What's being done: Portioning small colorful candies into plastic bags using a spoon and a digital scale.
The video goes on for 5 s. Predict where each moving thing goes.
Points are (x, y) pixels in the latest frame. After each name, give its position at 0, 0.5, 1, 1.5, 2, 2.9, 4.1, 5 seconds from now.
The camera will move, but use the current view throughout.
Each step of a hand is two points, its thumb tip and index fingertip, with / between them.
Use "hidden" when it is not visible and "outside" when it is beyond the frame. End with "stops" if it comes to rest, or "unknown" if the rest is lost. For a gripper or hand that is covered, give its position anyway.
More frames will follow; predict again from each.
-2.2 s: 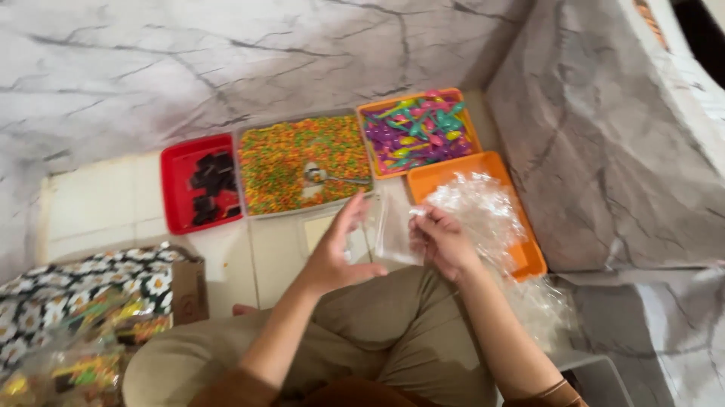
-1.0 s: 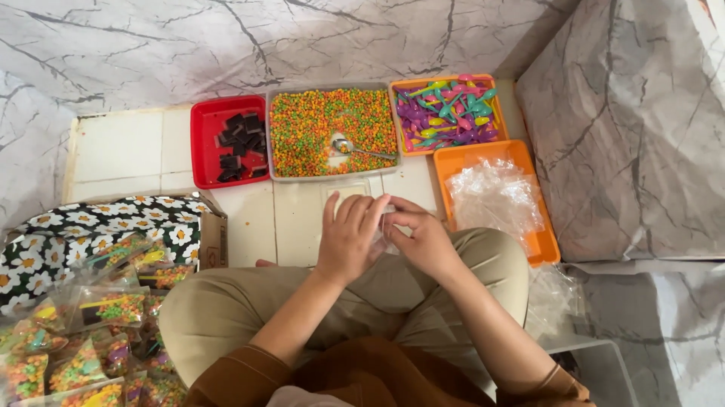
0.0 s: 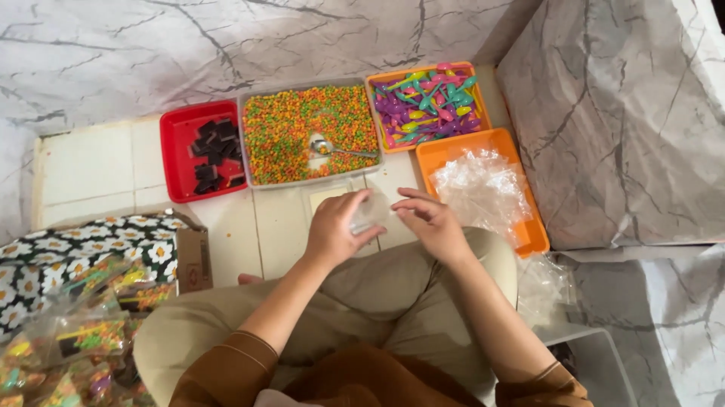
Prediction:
clear plastic bag: (369, 213) (373, 141) (381, 120) (378, 121) (344, 181) (260, 156) (262, 153) (267, 159)
purple plastic spoon: hidden hidden (398, 130) (424, 103) (339, 178) (261, 160) (262, 160) (267, 165)
metal spoon: (339, 150) (339, 150) (339, 150) (339, 150) (339, 150) (347, 153) (336, 106) (365, 125)
left hand: (383, 233)/(373, 190) (379, 139)/(376, 134) (398, 135)/(379, 103) (397, 140)/(376, 106) (366, 195)/(340, 150) (288, 157)/(251, 143) (289, 155)/(255, 142) (293, 162)/(261, 149)
right hand: (398, 216)/(393, 209) (430, 147)/(428, 142) (398, 130)/(400, 126) (435, 104)/(431, 98) (392, 167)/(387, 156) (375, 160)/(375, 159) (353, 119)/(353, 116) (387, 120)/(381, 120)

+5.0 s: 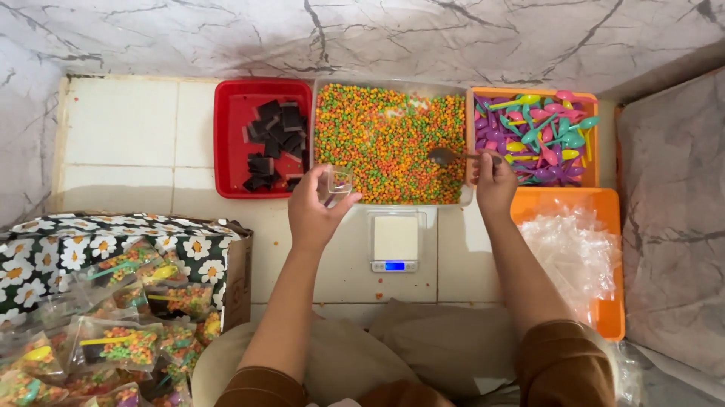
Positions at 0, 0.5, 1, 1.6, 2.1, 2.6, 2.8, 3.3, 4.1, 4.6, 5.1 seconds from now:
clear plastic bag: (335, 185) (340, 185) (354, 183) (364, 175) (349, 167) (350, 168) (356, 169) (366, 168) (346, 162) (358, 168) (358, 169)
metal spoon: (459, 156) (420, 149) (421, 157) (399, 159) (443, 157) (412, 174) (420, 165) (402, 154) (406, 176) (429, 154) (412, 142)
left hand: (366, 198)/(330, 169) (371, 200)/(332, 167) (377, 197)/(346, 162) (385, 196)/(354, 153) (377, 178)/(337, 148) (375, 178)/(340, 149) (380, 184)/(346, 149) (386, 191)/(352, 148) (378, 175)/(335, 144) (385, 185)/(348, 146) (385, 185)/(347, 146)
right hand: (486, 155)/(479, 151) (444, 151)/(436, 146) (460, 150)/(448, 152) (421, 142)/(415, 148) (473, 158)/(462, 156) (445, 171)/(432, 171) (459, 160)/(446, 161) (432, 139)/(424, 143) (429, 175)/(419, 173) (472, 145)/(459, 148) (448, 132)/(439, 135)

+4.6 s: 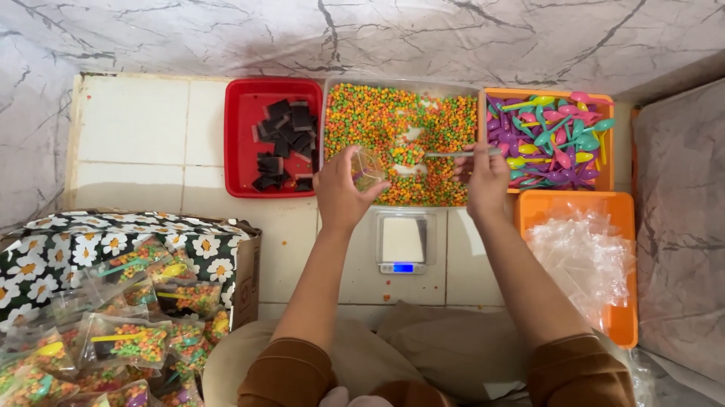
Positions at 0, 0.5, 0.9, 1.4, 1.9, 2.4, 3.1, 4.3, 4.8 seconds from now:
clear plastic bag: (367, 168) (367, 169) (361, 165) (363, 169) (379, 175) (358, 166) (368, 166) (398, 264) outside
metal spoon: (438, 155) (422, 141) (432, 176) (425, 179) (417, 159) (428, 168) (435, 158) (422, 173) (415, 167)
left hand: (393, 185)/(357, 146) (394, 185)/(356, 146) (391, 181)/(348, 145) (393, 184)/(351, 147) (402, 192)/(365, 149) (392, 179)/(347, 145) (395, 184)/(355, 147) (381, 260)/(409, 188) outside/(421, 318)
right hand: (481, 146)/(467, 149) (459, 133)/(449, 135) (463, 179)/(453, 175) (461, 178)/(450, 178) (452, 146)/(445, 150) (459, 173)/(451, 170) (486, 150)/(472, 154) (454, 227)/(447, 212) (412, 374)/(414, 371)

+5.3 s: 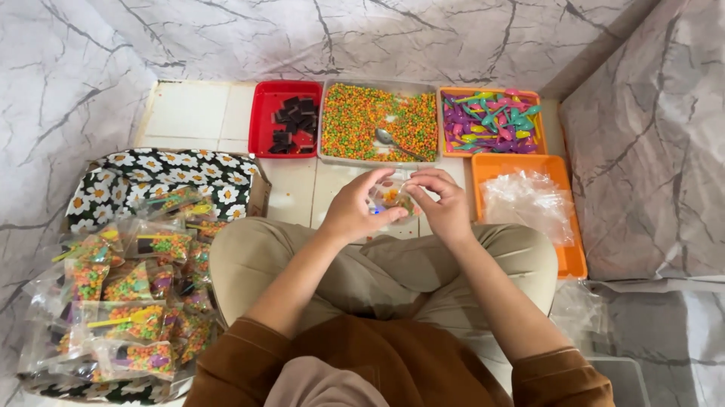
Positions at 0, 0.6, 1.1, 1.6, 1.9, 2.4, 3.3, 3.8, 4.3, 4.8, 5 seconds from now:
clear plastic bag: (391, 198) (368, 183) (364, 180) (364, 180) (364, 180) (367, 180) (322, 128) (316, 119) (321, 123) (357, 153) (374, 168)
small dark chocolate packet: hidden hidden hidden hidden hidden hidden (274, 130) (277, 128) (312, 113) (361, 154) (377, 164)
left hand: (404, 214)/(394, 171) (355, 179)/(345, 180) (331, 161)/(319, 162) (302, 152)/(300, 159) (328, 170)/(322, 174) (356, 181)/(353, 182) (297, 146)/(290, 140) (295, 142)/(287, 136) (309, 117)/(311, 111) (353, 156)/(355, 154) (370, 169)/(368, 155)
right hand: (407, 189)/(408, 182) (445, 181)/(442, 175) (441, 181)/(438, 174) (442, 180)/(439, 174) (448, 184)/(446, 178) (434, 184)/(432, 178) (319, 145)/(331, 110) (315, 137)/(325, 105) (318, 144)/(330, 99) (346, 171)/(364, 118) (354, 183)/(379, 128)

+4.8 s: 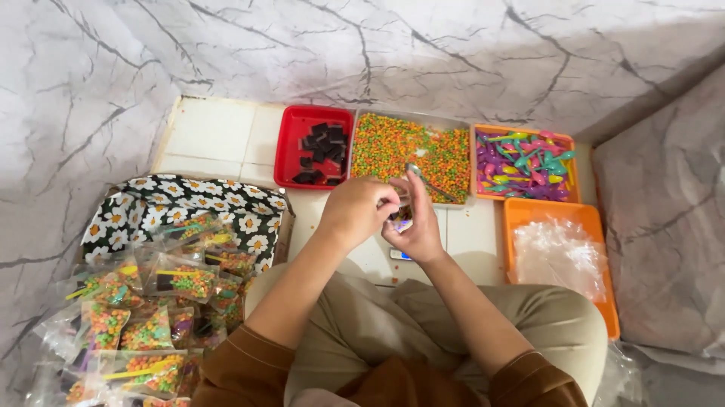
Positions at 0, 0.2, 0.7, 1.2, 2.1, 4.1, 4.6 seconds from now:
clear plastic bag: (400, 211) (420, 233) (442, 266) (454, 291) (462, 311) (29, 356) (116, 347)
purple plastic spoon: hidden hidden hidden hidden hidden (30, 364) (110, 361)
small dark chocolate packet: (402, 210) (422, 227) (442, 265) (449, 276) (468, 296) (20, 351) (101, 348)
left hand: (392, 210)/(393, 206) (411, 228)/(411, 214) (445, 257)/(430, 217) (445, 282)/(450, 259) (465, 309)/(460, 273) outside (79, 353)/(84, 352)
right hand: (381, 221)/(408, 171) (390, 237)/(425, 186) (416, 267)/(456, 217) (458, 277)/(465, 252) (482, 283)/(476, 269) unknown

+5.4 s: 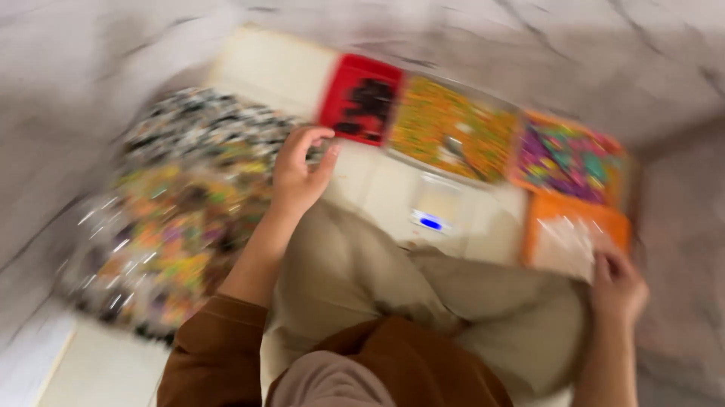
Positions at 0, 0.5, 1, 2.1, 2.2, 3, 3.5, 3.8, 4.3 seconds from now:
clear plastic bag: hidden hidden (587, 271) (625, 230) (607, 215) (525, 209) (509, 224) (496, 223) (529, 180)
left hand: (332, 153)/(328, 138) (423, 208)/(423, 199) (417, 204)/(412, 198) (468, 211)/(464, 209) (511, 224)/(505, 211) (521, 225)/(546, 178) (500, 244)/(525, 202) (480, 228)/(494, 199) (538, 194)/(544, 165)
right hand: (605, 258)/(607, 255) (621, 320)/(621, 314) (596, 273)/(616, 280) (646, 258)/(651, 256) (632, 243)/(638, 241) (538, 220)/(535, 214) (509, 244)/(511, 225) (509, 244)/(510, 224) (560, 195)/(557, 188)

